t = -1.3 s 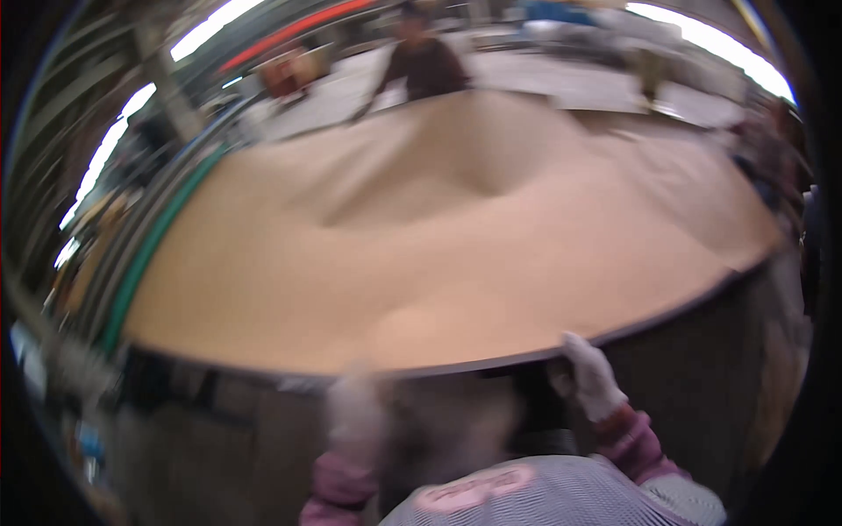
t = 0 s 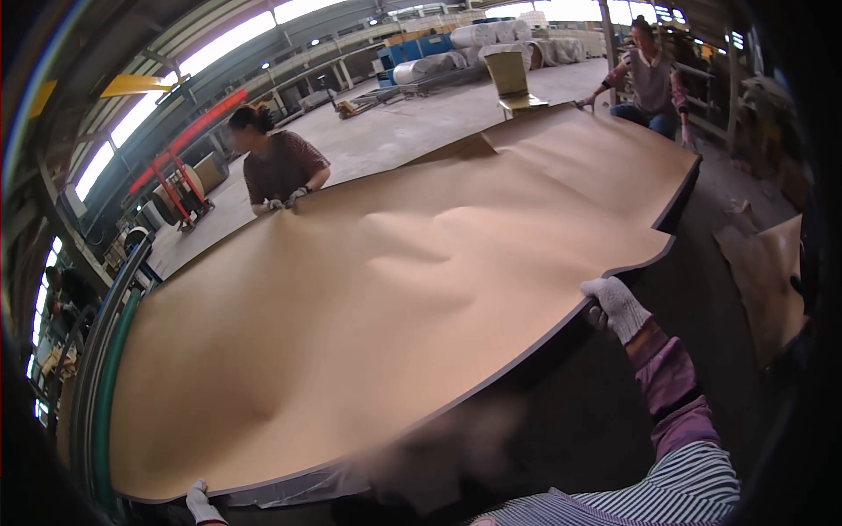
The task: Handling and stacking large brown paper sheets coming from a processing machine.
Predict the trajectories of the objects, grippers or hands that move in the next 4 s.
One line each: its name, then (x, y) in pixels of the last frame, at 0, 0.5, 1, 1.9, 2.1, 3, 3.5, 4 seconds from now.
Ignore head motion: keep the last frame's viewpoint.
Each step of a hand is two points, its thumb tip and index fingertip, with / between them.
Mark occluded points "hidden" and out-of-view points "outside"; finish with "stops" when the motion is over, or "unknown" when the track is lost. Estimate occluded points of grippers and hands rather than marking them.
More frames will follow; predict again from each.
large brown paper sheet: (375, 302) (387, 305) (449, 289) (495, 241) (470, 254) (489, 241) stops
large brown paper sheet: hidden hidden (136, 394) (136, 394) (136, 394) (140, 442) (157, 429) (232, 409)
left hand: (197, 480)/(201, 481) (203, 490)/(206, 487) (413, 432)/(422, 433) (422, 418)/(434, 424) (420, 423)/(426, 437) (279, 503)/(290, 503) (265, 487)/(277, 499) (350, 468)/(368, 479)
right hand: (583, 288)/(590, 298) (601, 268)/(602, 270) (515, 359)/(497, 356) (580, 295)/(583, 300) (513, 350)/(517, 347) (434, 384)/(437, 380) (442, 423)/(433, 413) (470, 468)/(460, 449)

